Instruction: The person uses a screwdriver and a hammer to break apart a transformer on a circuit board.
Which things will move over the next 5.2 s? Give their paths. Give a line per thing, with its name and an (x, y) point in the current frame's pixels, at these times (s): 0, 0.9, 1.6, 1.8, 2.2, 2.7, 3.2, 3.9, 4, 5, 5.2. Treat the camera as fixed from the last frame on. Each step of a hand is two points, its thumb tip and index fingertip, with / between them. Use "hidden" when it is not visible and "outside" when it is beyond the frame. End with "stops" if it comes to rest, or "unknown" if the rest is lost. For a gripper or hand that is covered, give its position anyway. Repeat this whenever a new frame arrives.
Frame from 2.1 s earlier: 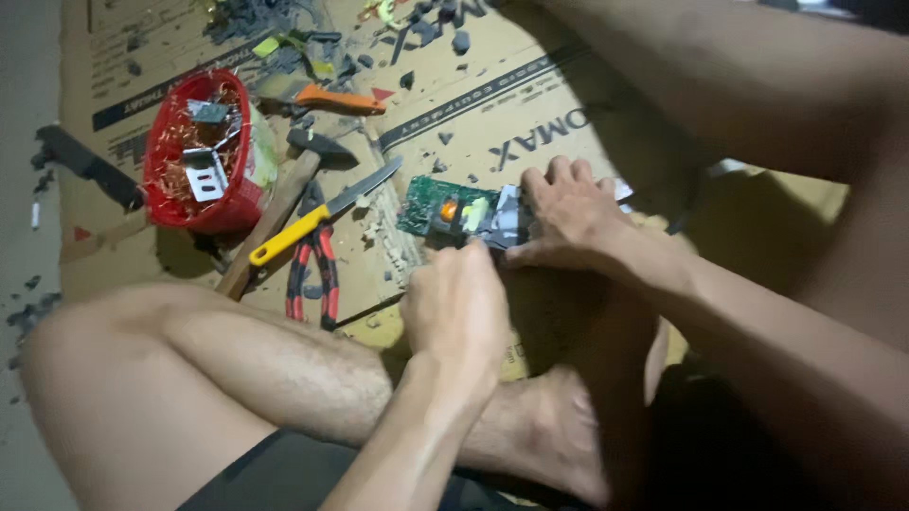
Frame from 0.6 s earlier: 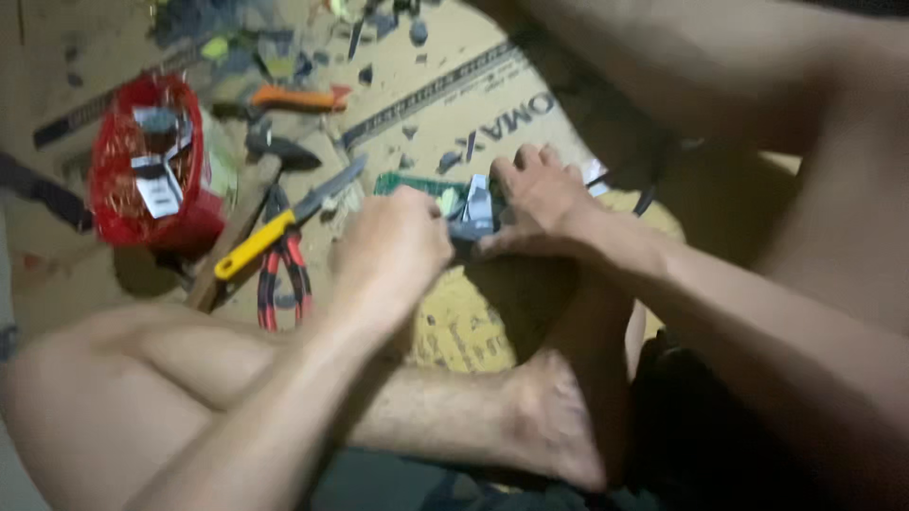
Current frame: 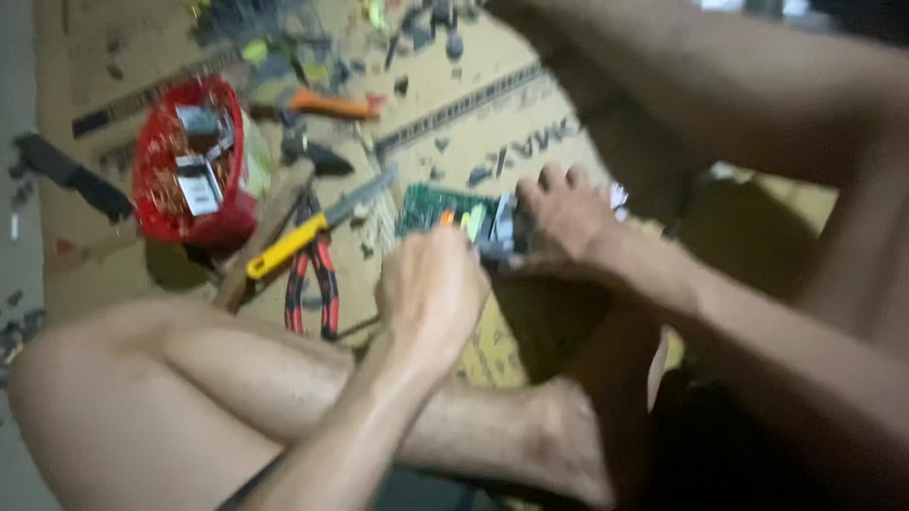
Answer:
green circuit board in broken black adapter casing: (497, 224) (499, 220) (502, 216) (500, 220) (493, 225) (504, 203) (510, 191) (500, 176) (506, 176) (502, 213) (502, 232)
yellow-handled screwdriver: hidden hidden (427, 243) (432, 239) (425, 248) (415, 241) (407, 192) (427, 185) (431, 184) (433, 223) (433, 235)
left hand: (469, 275)/(469, 288) (466, 265)/(462, 281) (428, 263)/(448, 269) (430, 248)/(448, 254) (424, 255)/(432, 258) (411, 250)/(422, 246) (408, 213)/(414, 210) (424, 203)/(412, 209) (426, 202)/(435, 219) (425, 239)/(436, 235) (423, 250)/(434, 248)
right hand: (526, 272)/(529, 201) (511, 271)/(527, 190) (515, 260)/(536, 202) (510, 271)/(532, 207) (514, 272)/(525, 210) (512, 211)/(531, 208) (527, 222)/(558, 208) (516, 215)/(558, 205) (522, 215)/(565, 205) (495, 229)/(529, 204) (494, 274)/(517, 216)

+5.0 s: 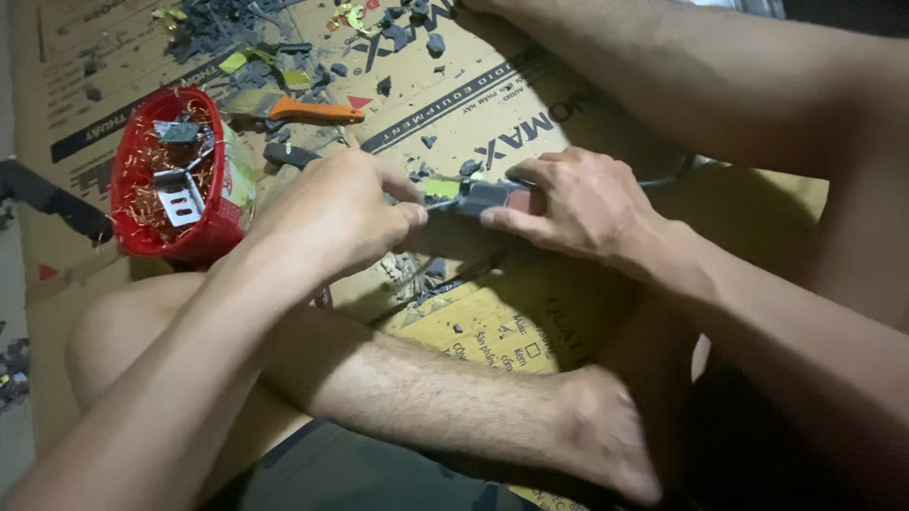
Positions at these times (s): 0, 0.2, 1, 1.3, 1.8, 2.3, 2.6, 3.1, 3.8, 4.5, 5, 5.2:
green circuit board in broken black adapter casing: (491, 199) (493, 220) (488, 227) (489, 228) (485, 219) (483, 188) (482, 200) (486, 210) (484, 207) (484, 216) (481, 178) (472, 221)
yellow-handled screwdriver: (419, 210) (420, 223) hidden hidden (442, 267) (433, 283) (391, 228) (411, 250) (418, 224) (413, 262) (386, 249) (387, 251)
left hand: (411, 227)/(424, 224) (411, 238)/(423, 238) (443, 267)/(436, 276) (431, 260)/(435, 272) (432, 301)/(435, 304) (423, 306)/(437, 300) (423, 229)/(412, 264) (454, 243)/(449, 252) (459, 222)/(468, 237) (413, 279)/(419, 273) (387, 264)/(392, 257) (383, 263)/(394, 255)
right hand: (485, 215)/(519, 188) (488, 263)/(507, 203) (525, 246)/(507, 204) (538, 244)/(504, 200) (510, 258)/(503, 191) (477, 231)/(492, 204) (485, 242)/(497, 192) (484, 250)/(499, 190) (477, 246)/(497, 199) (480, 267)/(507, 192) (505, 216)/(507, 156) (492, 238)/(497, 194)

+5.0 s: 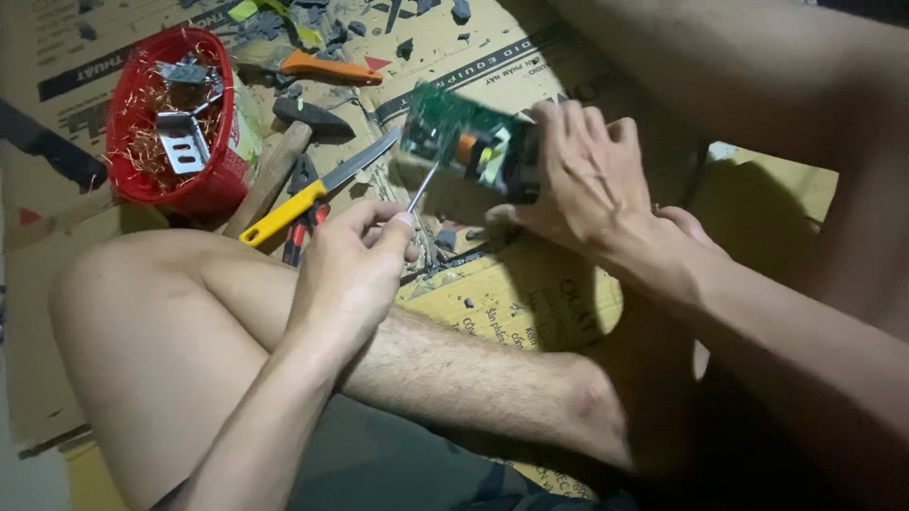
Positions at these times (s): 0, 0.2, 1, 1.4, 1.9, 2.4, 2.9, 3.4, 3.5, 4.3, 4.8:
green circuit board in broken black adapter casing: (504, 152) (492, 195) (495, 189) (495, 189) (489, 186) (488, 181) (493, 174) (494, 177) (495, 177) (491, 180) (489, 190)
yellow-handled screwdriver: (406, 213) (407, 215) (409, 170) (420, 196) (428, 204) (430, 201) (432, 198) (429, 203) (431, 207) (397, 190) (415, 196)
left hand: (407, 227)/(409, 223) (404, 225)/(412, 221) (402, 172)/(407, 175) (397, 202)/(405, 235) (422, 221)/(429, 221) (409, 223)/(416, 227) (417, 195)/(438, 209) (416, 198)/(433, 209) (422, 202)/(443, 205) (399, 209)/(405, 199) (408, 210)/(416, 238)
right hand: (524, 194)/(534, 131) (512, 214)/(520, 169) (487, 239)/(531, 191) (495, 222)/(514, 185) (499, 222)/(518, 186) (499, 219)/(526, 190) (498, 210)/(524, 181) (492, 213)/(529, 190) (489, 213)/(528, 188) (494, 215)/(529, 191) (495, 227)/(529, 202)

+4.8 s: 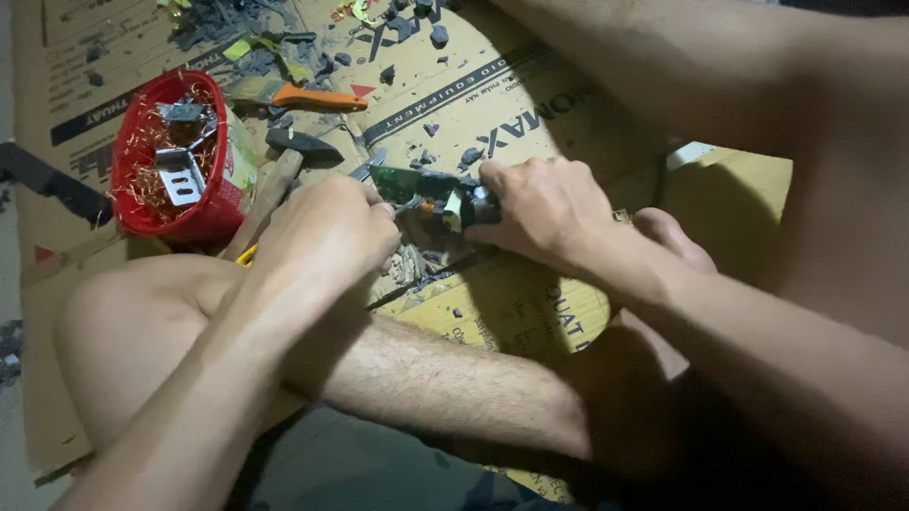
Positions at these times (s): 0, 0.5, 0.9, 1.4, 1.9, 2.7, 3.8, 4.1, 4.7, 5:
green circuit board in broken black adapter casing: (469, 203) (468, 204) (461, 211) (464, 205) (469, 184) (467, 199) (475, 195) (466, 201) (471, 188) (470, 190)
yellow-handled screwdriver: (393, 213) (405, 195) (405, 203) (404, 210) (404, 217) (414, 167) (417, 158) (420, 178) (425, 211) (417, 203)
left hand: (386, 226)/(398, 253) (398, 220)/(398, 227) (419, 183)/(396, 193) (421, 134)/(402, 136) (390, 223)/(392, 228) (404, 165)/(383, 169) (405, 167)/(397, 180) (420, 174)/(395, 184) (422, 229)/(422, 224) (408, 204)/(417, 210)
right hand: (477, 238)/(507, 212) (479, 210)/(493, 202) (476, 210)/(479, 194) (476, 200)/(483, 197) (475, 207)/(503, 201) (504, 200)/(504, 204) (483, 190)/(501, 203) (503, 207)/(497, 203) (482, 196)/(493, 188) (487, 190)/(489, 183)

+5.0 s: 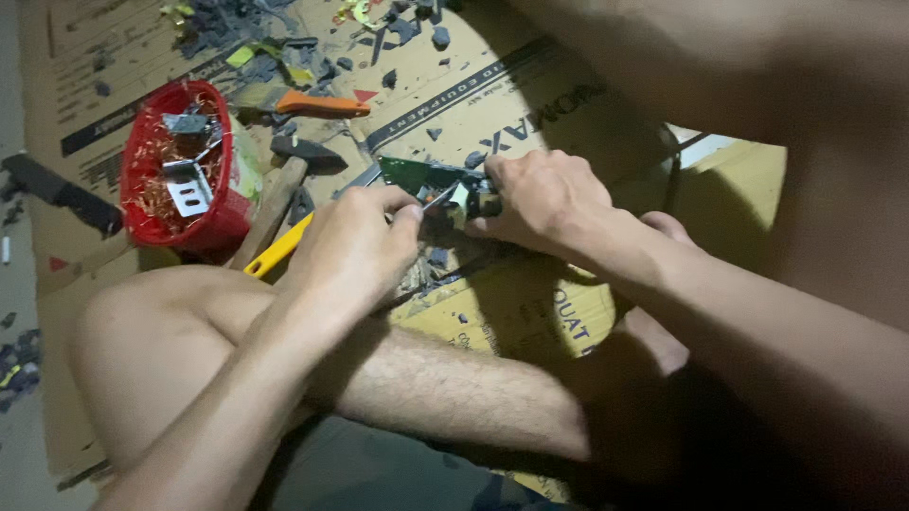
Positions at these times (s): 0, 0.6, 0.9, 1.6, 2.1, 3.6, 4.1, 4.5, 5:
green circuit board in broken black adapter casing: (474, 194) (476, 190) (473, 190) (479, 175) (478, 179) (474, 179) (476, 185) (481, 179) (478, 197)
yellow-handled screwdriver: (422, 210) (416, 191) (429, 185) (446, 192) (436, 193) (401, 210) (409, 213) (415, 216) (424, 219)
left hand: (412, 212)/(422, 216) (410, 208)/(411, 221) (408, 196)/(407, 214) (441, 207)/(446, 218) (438, 219)/(434, 220) (403, 203)/(421, 217) (422, 215)/(411, 219) (424, 223)/(412, 219) (430, 236)/(428, 235)
right hand: (491, 195)/(493, 187) (481, 229)/(504, 196) (474, 227)/(508, 196) (476, 213)/(512, 188) (470, 217)/(511, 192) (478, 216)/(507, 193) (478, 219)/(503, 192) (476, 214)/(512, 194) (477, 220)/(496, 195)

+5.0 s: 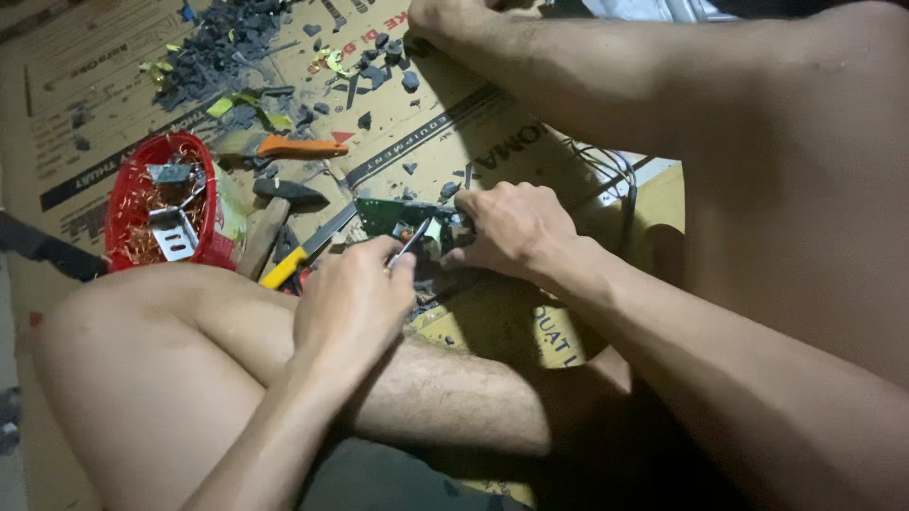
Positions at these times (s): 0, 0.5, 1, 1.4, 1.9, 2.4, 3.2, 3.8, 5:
yellow-handled screwdriver: (401, 254) (384, 267) (411, 270) (417, 263) (406, 275) (411, 264) (400, 274) (403, 279) (402, 266)
left hand: (407, 269)/(406, 269) (378, 280)/(387, 276) (417, 285)/(419, 278) (417, 287)/(428, 289) (400, 292)/(412, 285) (413, 285)/(421, 289) (405, 287)/(407, 298) (406, 290)/(396, 305) (398, 282)/(420, 269)
right hand: (452, 251)/(467, 227) (455, 273)/(481, 241) (452, 239)/(500, 249) (457, 228)/(494, 249) (452, 273)/(493, 235) (461, 235)/(502, 212) (477, 105)/(474, 109) (543, 138)/(515, 113) (446, 246)/(519, 220)

